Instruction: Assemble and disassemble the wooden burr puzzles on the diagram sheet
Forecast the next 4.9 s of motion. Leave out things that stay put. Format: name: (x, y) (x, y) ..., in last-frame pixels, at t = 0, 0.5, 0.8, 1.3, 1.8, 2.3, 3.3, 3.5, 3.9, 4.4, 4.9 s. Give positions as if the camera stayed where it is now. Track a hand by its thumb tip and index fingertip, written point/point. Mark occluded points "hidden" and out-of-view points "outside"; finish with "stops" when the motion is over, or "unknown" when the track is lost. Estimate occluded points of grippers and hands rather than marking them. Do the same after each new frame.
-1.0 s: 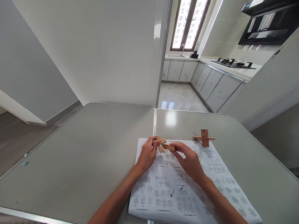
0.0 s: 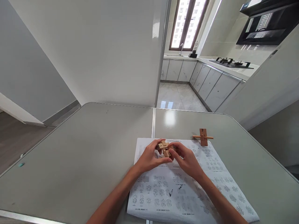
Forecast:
light wooden burr puzzle: (165, 149) (163, 146) (165, 148) (166, 150) (165, 151) (166, 151) (182, 136) (189, 136) (192, 138) stops
left hand: (173, 159)/(167, 142) (169, 154)/(164, 140) (170, 158)/(167, 142) (168, 160)/(169, 143) (168, 160)/(170, 147) (169, 159)/(170, 148) (165, 146)/(161, 136) (164, 145)/(162, 139) (163, 145)/(162, 140) (157, 139)/(157, 138) (154, 136)/(152, 141)
right hand: (171, 150)/(168, 148) (172, 149)/(167, 145) (172, 149)/(169, 145) (173, 152)/(168, 148) (172, 152)/(167, 149) (172, 151)/(169, 146) (184, 138)/(183, 142) (187, 138)/(189, 140) (190, 138)/(192, 140) (191, 137)/(190, 138) (178, 140)/(176, 143)

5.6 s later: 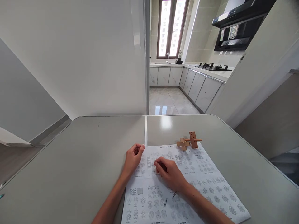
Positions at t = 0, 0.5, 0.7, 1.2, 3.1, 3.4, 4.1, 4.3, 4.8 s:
reddish flat wooden burr puzzle: (193, 140) (193, 140) (193, 140) (193, 140) (192, 140) (192, 140) (191, 135) (193, 133) (160, 156)
left hand: (145, 145)/(143, 152) (145, 146)/(143, 153) (145, 147)/(144, 153) (139, 149)/(137, 155) (141, 156)/(140, 159) (141, 156)/(140, 160) (141, 156)/(140, 159) (140, 156)/(140, 159) (153, 174)/(146, 147)
right hand: (156, 164)/(156, 170) (156, 163)/(156, 169) (156, 161)/(157, 167) (157, 159)/(157, 165) (201, 138)/(199, 136) (199, 137)/(199, 139) (197, 135)/(199, 137) (200, 134)/(202, 136) (167, 154)/(169, 155)

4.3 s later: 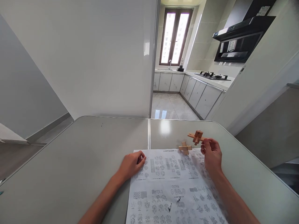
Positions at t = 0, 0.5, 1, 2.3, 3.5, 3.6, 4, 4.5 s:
reddish flat wooden burr puzzle: (197, 138) (165, 159) (155, 168) (157, 168) (149, 153) (148, 152) (157, 163) (158, 166)
left hand: (144, 158)/(144, 161) (158, 176)/(151, 149) (162, 185)/(157, 153) (163, 187)/(158, 154) (147, 157)/(150, 157) (146, 157)/(149, 159) (155, 167)/(153, 171) (155, 167)/(154, 174)
right hand: (205, 139)/(206, 141) (173, 157)/(174, 158) (164, 165)/(163, 166) (161, 169)/(159, 165) (163, 166)/(165, 153) (161, 172)/(161, 156) (161, 173)/(161, 158) (161, 178)/(164, 172)

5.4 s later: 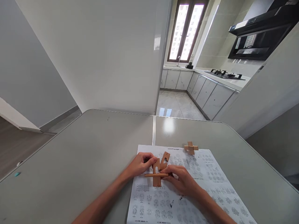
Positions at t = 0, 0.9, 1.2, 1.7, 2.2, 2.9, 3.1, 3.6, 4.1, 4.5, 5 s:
light wooden burr puzzle: (191, 148) (191, 148) (191, 148) (191, 148) (188, 148) (164, 165) (163, 168) (162, 164) stops
reddish flat wooden burr puzzle: (156, 174) (150, 158) (154, 157) hidden hidden (134, 155) stops
reddish slotted wooden slat: (164, 161) (164, 161) (161, 159) hidden hidden (138, 150) stops
reddish slotted wooden slat: hidden (169, 165) (166, 162) (155, 159) (150, 155) (143, 148) stops
left hand: (158, 158)/(154, 166) (153, 152)/(153, 147) (157, 159)/(157, 150) (159, 163)/(159, 153) (153, 156)/(154, 149) (167, 184)/(164, 153) (166, 182)/(165, 159) (166, 181)/(163, 154) (165, 177)/(163, 158) (166, 178)/(163, 159) (166, 179)/(163, 158)
right hand: (163, 176)/(162, 178) (172, 157)/(171, 157) (171, 158)/(170, 156) (170, 162)/(166, 159) (183, 149)/(188, 142) (173, 163)/(174, 171) (171, 165)/(172, 172) (167, 165)/(166, 164) (166, 168)/(165, 166) (166, 166)/(165, 166) (168, 165)/(164, 161)

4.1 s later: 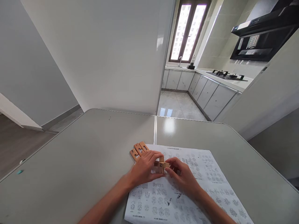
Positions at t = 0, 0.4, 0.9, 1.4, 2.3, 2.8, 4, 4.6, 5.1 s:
light wooden burr puzzle: (162, 165) (162, 165) (162, 165) (161, 164) (161, 166) (162, 170) (161, 156) (162, 156) (164, 163)
left hand: (165, 177)/(164, 158) (166, 178)/(164, 159) (167, 179)/(164, 158) (167, 179)/(164, 156) (166, 181)/(165, 158) (167, 184)/(167, 162) (159, 160)/(160, 154) (161, 161)/(160, 153) (163, 168)/(166, 160)
right hand: (167, 168)/(166, 166) (167, 166)/(166, 166) (169, 165)/(165, 162) (168, 164)/(168, 163) (167, 166)/(165, 164) (167, 164)/(167, 167) (173, 159)/(175, 164) (171, 162)/(170, 156) (169, 166)/(167, 163)

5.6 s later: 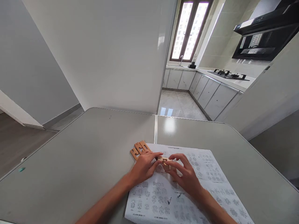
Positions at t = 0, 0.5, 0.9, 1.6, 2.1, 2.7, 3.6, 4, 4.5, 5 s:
light wooden burr puzzle: (164, 163) (164, 163) (164, 163) (163, 153) (158, 150) (159, 160) (149, 159) (144, 158) stops
light notched wooden block: (174, 175) (174, 175) (174, 175) (174, 175) (174, 175) (172, 169) (157, 164) (155, 163) stops
light notched wooden block: hidden (163, 167) (163, 167) (162, 163) (165, 164) (167, 166) hidden hidden (149, 160) (149, 160)
left hand: (161, 162)/(164, 155) (161, 156)/(161, 151) (160, 154)/(160, 151) (158, 152)/(159, 148) (156, 153)/(157, 148) (159, 164)/(161, 157) (158, 168)/(165, 158) (163, 172)/(170, 171) (168, 186)/(172, 180) (167, 185)/(170, 182)
right hand: (169, 168)/(165, 164) (169, 169)/(163, 166) (169, 169)/(163, 168) (169, 169)/(171, 169) (170, 163)/(172, 163) (169, 161)/(170, 160) (169, 168)/(162, 166) (168, 168)/(164, 171) (172, 174)/(164, 172) (170, 176)/(162, 173)

